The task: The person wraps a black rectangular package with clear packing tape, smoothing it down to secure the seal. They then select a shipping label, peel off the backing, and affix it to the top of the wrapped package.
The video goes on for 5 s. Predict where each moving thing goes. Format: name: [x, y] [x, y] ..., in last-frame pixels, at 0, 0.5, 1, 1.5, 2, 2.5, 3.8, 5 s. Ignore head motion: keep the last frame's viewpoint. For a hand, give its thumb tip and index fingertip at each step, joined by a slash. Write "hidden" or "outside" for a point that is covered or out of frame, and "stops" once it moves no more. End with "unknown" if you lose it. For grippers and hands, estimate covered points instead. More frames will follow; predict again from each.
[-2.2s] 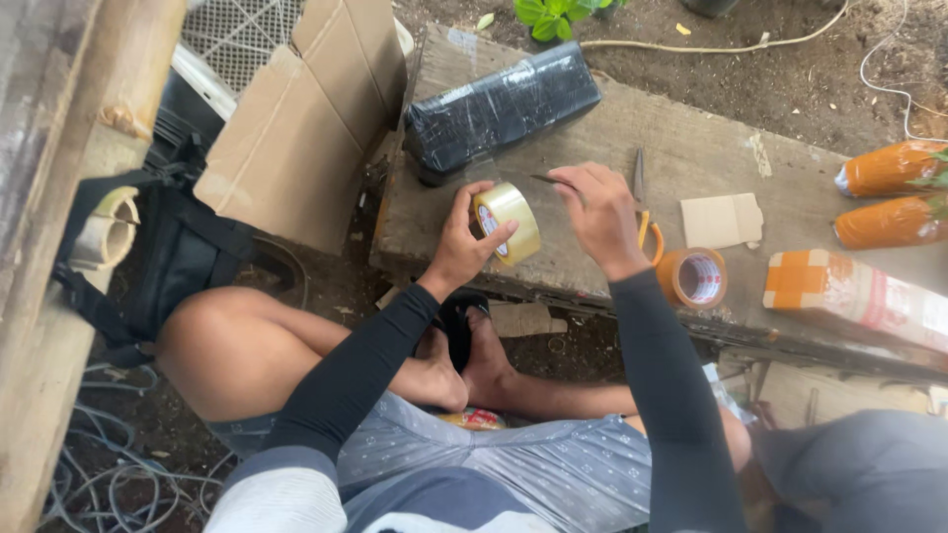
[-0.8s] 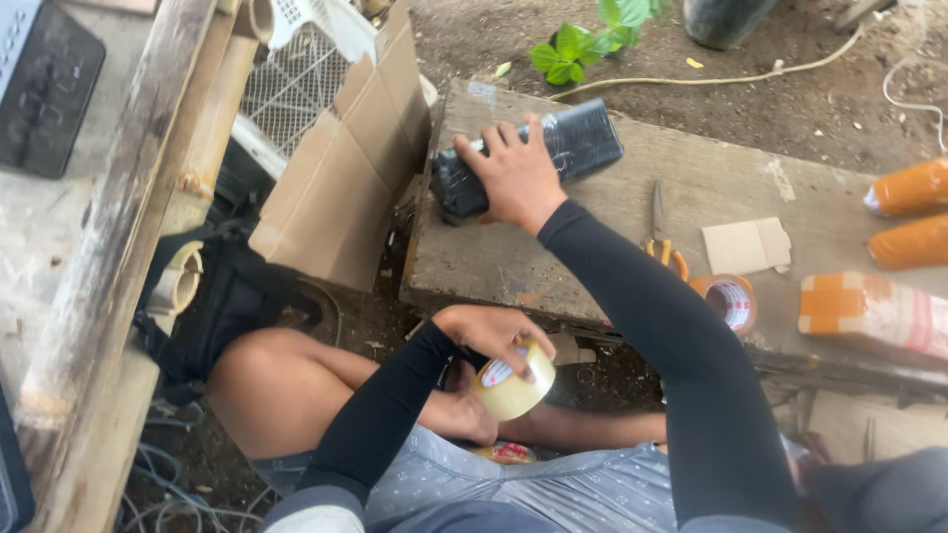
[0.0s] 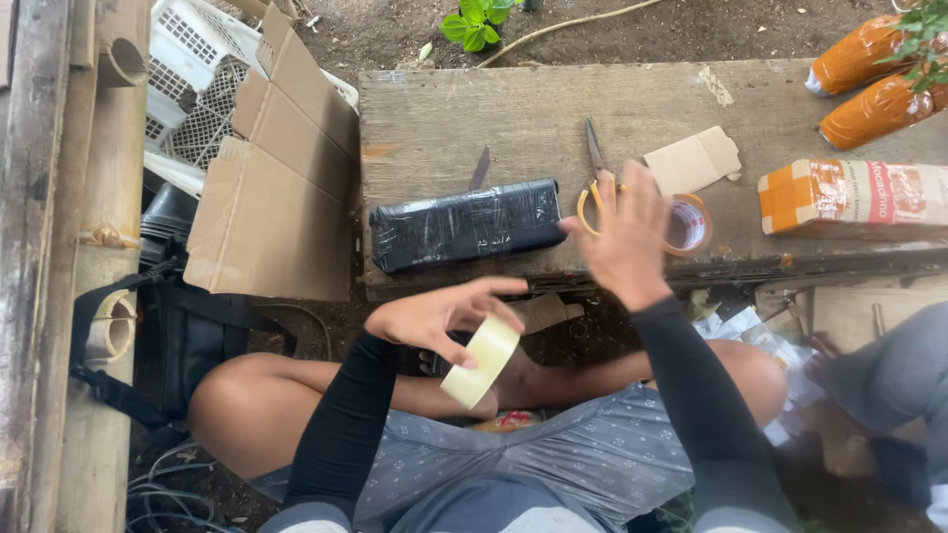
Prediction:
black wrapped package: [467, 225] [467, 225] [467, 225] [467, 225] [472, 223] [477, 247] [466, 227] [462, 227]
clear packing tape roll: [481, 361] [546, 312] [562, 293] [555, 284] [551, 283] [561, 275] [563, 288] [573, 300]
left hand: [473, 371]/[523, 286] [545, 267]/[553, 253] [547, 183]/[541, 180] [542, 182]/[533, 178] [511, 264]/[553, 180] [512, 255]/[540, 177] [495, 267]/[533, 166] [515, 262]/[547, 174]
right hand: [563, 215]/[604, 164] [531, 362]/[544, 316] [578, 303]/[563, 303] [570, 288]/[555, 294] [565, 292]/[552, 297] [584, 284]/[565, 277] [578, 306]/[569, 296] [606, 299]/[583, 301]

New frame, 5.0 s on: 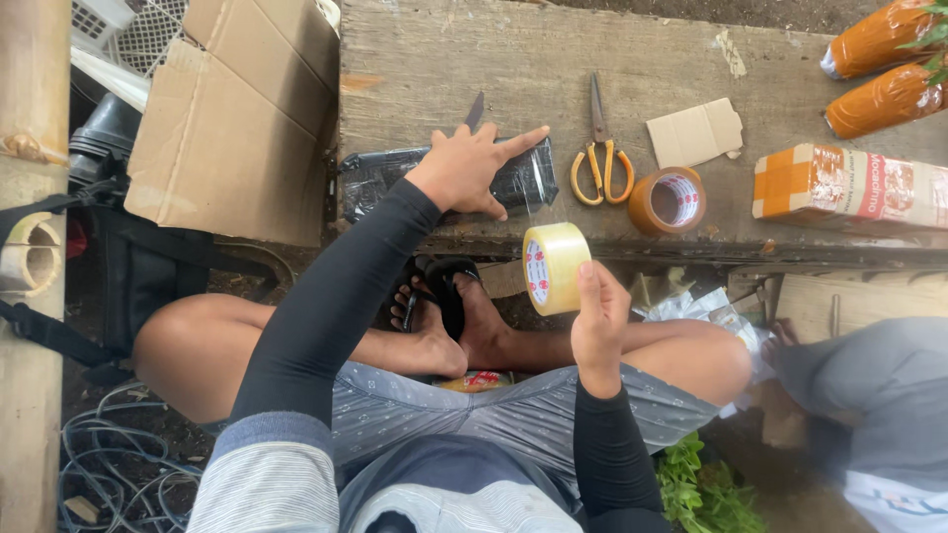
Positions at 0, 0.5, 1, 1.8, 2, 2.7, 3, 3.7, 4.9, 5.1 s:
black wrapped package: [447, 179] [459, 212] [439, 177] [449, 177] stops
clear packing tape roll: [557, 268] [551, 267] [552, 190] [527, 261] [528, 258] [525, 275] stops
small cutter blade: [476, 111] [476, 111] [476, 111] [476, 111] [476, 111] [476, 111] [476, 111] [476, 111] [526, 217] [535, 237]
left hand: [499, 223]/[544, 130] [498, 224]/[539, 134] [487, 229]/[511, 121] [527, 193]/[510, 120] [559, 210]/[550, 141] [550, 223]/[548, 143] [556, 214]/[549, 136] [540, 302]/[528, 229] [546, 305]/[523, 248] [548, 304]/[520, 247]
right hand: [591, 270]/[566, 271] [565, 290]/[552, 276] [565, 228]/[551, 214] [537, 274]/[528, 270] [532, 276]/[523, 272] [524, 288]/[520, 290] [542, 285]/[527, 275] [586, 141]/[588, 130] [566, 215]/[558, 208] [564, 247]/[549, 235]

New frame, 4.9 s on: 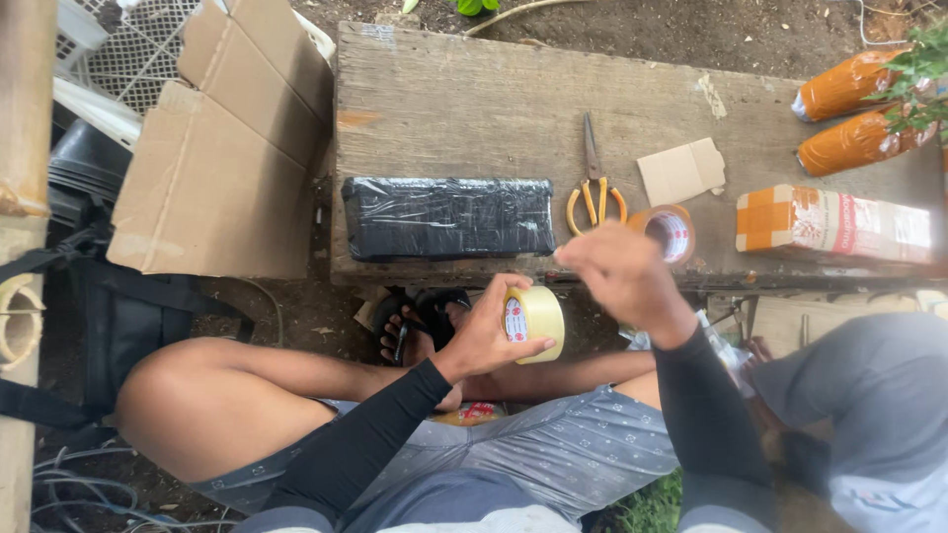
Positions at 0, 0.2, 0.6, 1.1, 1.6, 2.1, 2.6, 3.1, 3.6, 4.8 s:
black wrapped package: [449, 218] [449, 218] [449, 218] [452, 215] [440, 205] [573, 157] [473, 180] [448, 159] [493, 147] [466, 111]
clear packing tape roll: [533, 323] [534, 324] [534, 318] [483, 397] [465, 399] [373, 211] stops
small cutter blade: [527, 257] [537, 277] hidden hidden hidden hidden hidden hidden hidden hidden
left hand: [548, 344]/[523, 286] [549, 343]/[520, 285] [547, 340]/[538, 279] [496, 410]/[493, 364] [487, 411]/[486, 359] [420, 231]/[402, 167] [487, 223]/[441, 170] [464, 220]/[403, 152] [542, 263]/[430, 191] unknown
right hand: [571, 260]/[564, 254] [565, 287]/[551, 276] [564, 244]/[577, 202] [514, 262]/[514, 193] [494, 262]/[477, 157] [638, 206]/[552, 190] [548, 200]/[519, 188] [533, 373]/[585, 231] [543, 326]/[639, 172] [452, 29]/outside

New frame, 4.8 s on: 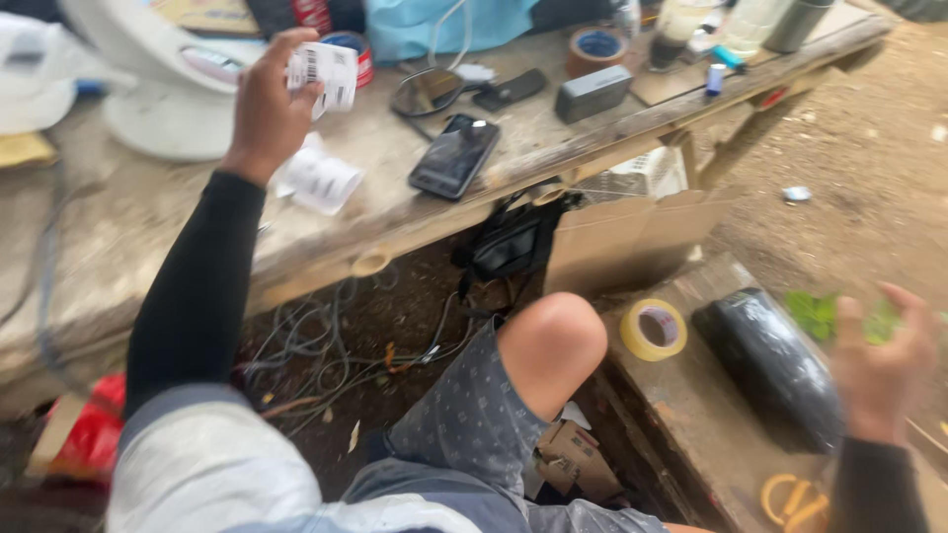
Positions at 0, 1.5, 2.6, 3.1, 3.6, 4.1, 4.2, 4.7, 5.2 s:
small bunch of shipping labels: [323, 76] [745, 337] [739, 345] [624, 263] [399, 135] [399, 135] [399, 135] [399, 135] hidden
larger bunch of shipping labels: hidden hidden hidden [362, 82] [320, 99] [337, 107] [339, 98] [636, 313] [695, 325]
left hand: [329, 72]/[322, 19] [738, 302]/[748, 263] [736, 312]/[751, 275] [557, 228]/[571, 196] [333, 141]/[295, 89] [333, 137]/[331, 102] [327, 125]/[328, 101] [610, 313]/[612, 304] [668, 359]/[681, 321]
right hand: [842, 304]/[873, 294] [771, 337]/[770, 337] [765, 338]/[772, 332] [642, 251]/[641, 251] [400, 105]/[419, 72] [645, 263]/[643, 258] [669, 292]/[663, 292] [671, 338]/[661, 307] [694, 330]/[702, 323]

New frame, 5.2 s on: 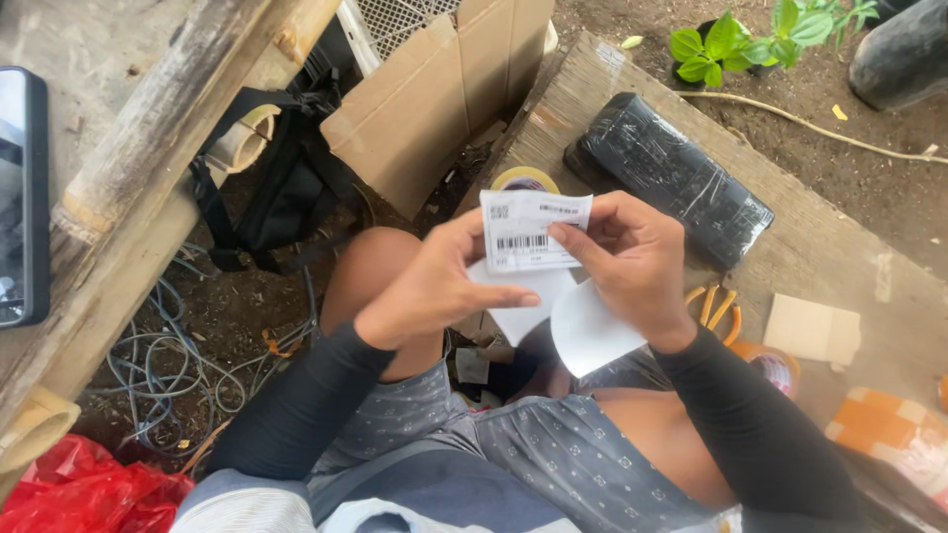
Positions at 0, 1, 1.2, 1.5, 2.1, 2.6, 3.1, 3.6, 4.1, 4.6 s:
larger bunch of shipping labels: [545, 266] [568, 253] [576, 268] [571, 272] [569, 248] [584, 208] [538, 202] [567, 262] [569, 212] [575, 215]
left hand: [533, 298]/[536, 220] [518, 246]/[551, 232] [525, 255]/[545, 252] [533, 256]/[538, 256] [526, 219]/[493, 192] [509, 204]/[514, 173] [488, 189]/[511, 159] [527, 245]/[531, 208] [518, 212]/[515, 181] [515, 219]/[515, 189]
right hand: [556, 229]/[563, 214] [580, 220]/[573, 182] [571, 237]/[576, 171] [569, 237]/[576, 182] [600, 233]/[614, 169] [654, 161]/[650, 157] [573, 265]/[539, 227] [589, 268]/[586, 270] [589, 203]/[579, 178] [599, 209]/[595, 183]

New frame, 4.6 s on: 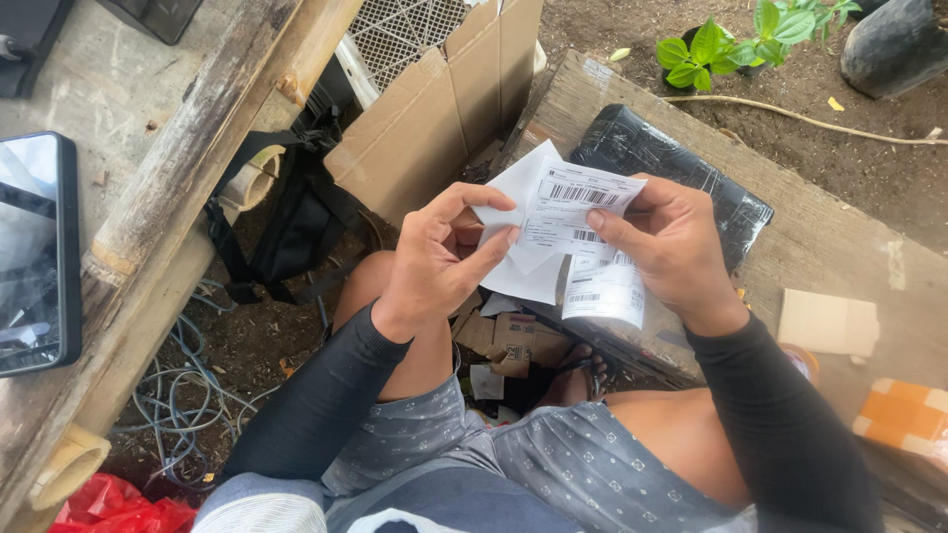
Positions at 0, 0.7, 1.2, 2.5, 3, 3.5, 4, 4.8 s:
larger bunch of shipping labels: [566, 230] [554, 223] [510, 216] [527, 212] [565, 217] [572, 232] [571, 214] [585, 214]
left hand: [512, 236]/[509, 208] [483, 219]/[504, 205] [477, 208]/[491, 194] [496, 208]/[491, 217] [508, 241]/[508, 217] [506, 258]/[517, 263] [509, 246]/[520, 192] [513, 250]/[529, 226]
right hand: [593, 221]/[587, 196] [607, 241]/[595, 228] [660, 213]/[658, 205] [667, 169]/[622, 150] [605, 215]/[594, 173] [598, 226]/[575, 216] [616, 196]/[587, 175] [621, 198]/[593, 183]

